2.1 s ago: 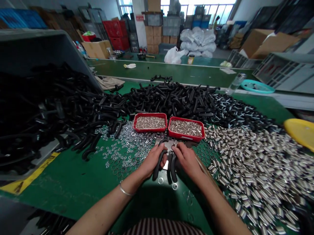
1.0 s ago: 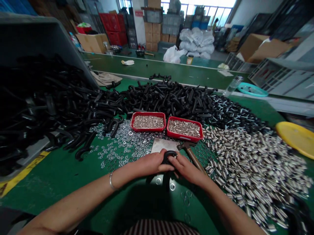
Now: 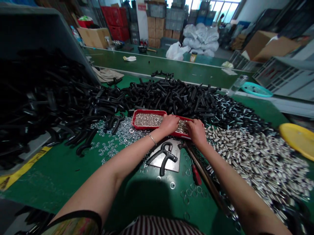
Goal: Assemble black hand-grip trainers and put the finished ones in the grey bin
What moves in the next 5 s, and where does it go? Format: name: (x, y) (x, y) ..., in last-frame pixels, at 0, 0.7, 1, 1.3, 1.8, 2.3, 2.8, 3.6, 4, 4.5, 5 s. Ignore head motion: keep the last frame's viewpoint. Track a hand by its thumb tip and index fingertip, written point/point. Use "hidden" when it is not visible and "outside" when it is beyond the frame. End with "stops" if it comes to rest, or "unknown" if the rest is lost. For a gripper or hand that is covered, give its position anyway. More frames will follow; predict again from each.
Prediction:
wooden-handled hammer: (200, 169) hidden hidden hidden (197, 159) (207, 159) (221, 169) stops
red-handled screwdriver: (197, 176) (197, 176) (197, 176) (197, 176) (197, 176) (197, 176) (192, 177) (181, 138) (178, 140) (187, 135) (194, 152)
left hand: (178, 123)/(178, 123) (158, 131)/(160, 130) (160, 145)/(159, 146) (166, 148)/(163, 150) (170, 155)/(168, 155) (167, 159)/(169, 146) (166, 159)/(164, 147) (164, 154)/(162, 145) (164, 155)/(162, 145) (164, 155)/(163, 146) (142, 118)/(144, 119)
right hand: (189, 125)/(186, 124) (175, 141)/(174, 143) (173, 144)/(173, 145) (176, 145)/(176, 144) (193, 155)/(195, 154) (203, 155)/(204, 153) (198, 169)/(188, 165) (176, 140)/(175, 139) (171, 143)/(172, 142) (179, 142)/(177, 143) (182, 131)/(181, 133)

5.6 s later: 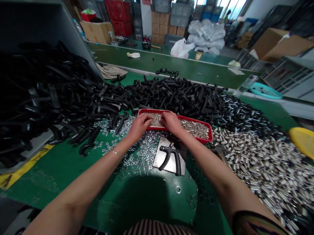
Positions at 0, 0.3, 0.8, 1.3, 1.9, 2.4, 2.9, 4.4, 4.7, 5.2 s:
wooden-handled hammer: (223, 159) (223, 159) (223, 159) (223, 159) (223, 159) (226, 167) hidden (206, 184) stops
left hand: (152, 121)/(153, 121) (170, 146)/(170, 147) (173, 150)/(170, 150) (171, 153)/(170, 151) (166, 154)/(173, 149) (147, 116)/(146, 117) (147, 116)/(148, 115) (173, 138)/(175, 140) (174, 139)/(175, 140) (174, 142)/(174, 142)
right hand: (162, 119)/(162, 119) (170, 130)/(171, 130) (177, 150)/(177, 152) (174, 152)/(174, 152) (173, 154)/(172, 153) (219, 165)/(219, 159) unknown

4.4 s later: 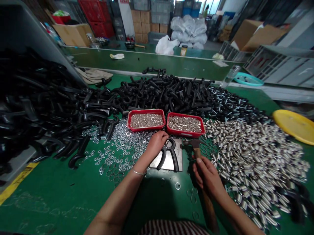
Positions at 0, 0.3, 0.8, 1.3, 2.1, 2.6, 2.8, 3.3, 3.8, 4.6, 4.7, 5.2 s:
black hand-grip trainer: (168, 151) (169, 152) (169, 151) (170, 151) (170, 154) (75, 180) (75, 181) (70, 188) stops
wooden-handled hammer: (202, 176) (201, 177) (200, 176) (197, 150) (196, 160) (229, 160) (236, 170) stops
silver coil spring: hidden hidden hidden hidden hidden hidden hidden hidden hidden (209, 148) (202, 144) (171, 147)
left hand: (167, 136)/(169, 138) (167, 136)/(169, 138) (168, 139)/(168, 140) (168, 154)/(167, 152) (166, 159)/(162, 156) (66, 194)/(65, 187) (89, 199)/(85, 184) (129, 155)/(129, 144) (105, 160)/(109, 159) (106, 174)/(110, 168) (108, 167)/(111, 164) (114, 160)/(117, 160)
right hand: (198, 160)/(195, 160) (196, 160)/(194, 161) (196, 161)/(193, 163) (187, 145)/(184, 142) (191, 158)/(189, 157) (214, 159)/(217, 142) (163, 190)/(153, 176) (132, 166)/(127, 153) (137, 183)/(128, 178) (205, 153)/(207, 149) (198, 149)/(201, 145) (173, 149)/(173, 146)

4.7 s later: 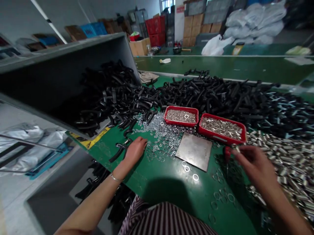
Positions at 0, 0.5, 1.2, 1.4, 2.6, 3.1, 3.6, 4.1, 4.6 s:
black curved grip handle: hidden hidden hidden hidden hidden hidden (126, 119) (188, 147) (189, 149)
silver coil spring: (235, 149) (198, 141) (204, 141) (197, 145) (198, 147) (206, 143) (205, 141) (207, 142) (210, 140)
left hand: (144, 144)/(145, 143) (148, 141)/(150, 142) (156, 142)/(156, 142) (157, 138)/(158, 138) (194, 151)/(195, 149) (144, 129)/(146, 127) (129, 122)/(125, 111) (191, 145)/(190, 138) (192, 144)/(192, 138)
right hand: (228, 152)/(233, 151) (201, 143)/(200, 142) (208, 141)/(205, 141) (201, 145)/(199, 144) (200, 146)/(197, 147) (205, 144)/(203, 142) (205, 142)/(205, 140) (206, 141)/(206, 139) (207, 140)/(208, 139)

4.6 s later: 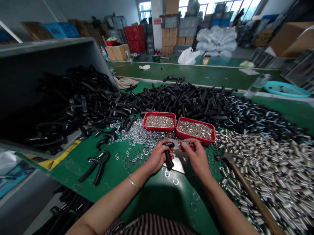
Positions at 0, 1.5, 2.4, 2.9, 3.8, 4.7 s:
black curved grip handle: (168, 154) (172, 148) (173, 151) (170, 152) (172, 152) (176, 150)
silver coil spring: (185, 144) (169, 134) (171, 137) (170, 136) (169, 135) (173, 136)
left hand: (170, 148)/(170, 142) (174, 136)/(175, 139) (174, 138)/(176, 140) (173, 136)/(175, 142) (171, 135)/(175, 137) (172, 139)/(171, 142)
right hand: (182, 144)/(184, 142) (189, 152)/(190, 152) (179, 152)/(175, 145) unknown

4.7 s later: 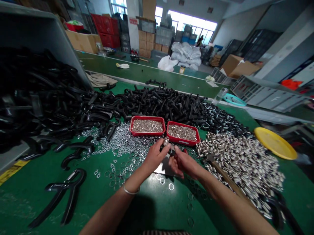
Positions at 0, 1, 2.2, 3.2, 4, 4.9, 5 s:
wooden-handled hammer: (230, 181) (230, 181) (231, 179) (219, 177) (201, 176) (205, 171) (205, 168)
black curved grip handle: (169, 155) (169, 157) (161, 159) (155, 159) (166, 161) stops
silver coil spring: (166, 142) (167, 143) (173, 156) hidden hidden (173, 157) (173, 156)
left hand: (169, 145)/(168, 148) (170, 146)/(169, 149) (174, 130)/(175, 132) (189, 155)/(189, 156) (172, 160)/(176, 157) (173, 168)/(172, 148) (171, 170)/(171, 148)
right hand: (175, 149)/(172, 163) (173, 155)/(171, 163) (223, 167)/(220, 168) (208, 164)/(209, 163) (191, 164)/(191, 162) (194, 167)/(189, 158) (192, 166)/(187, 156)

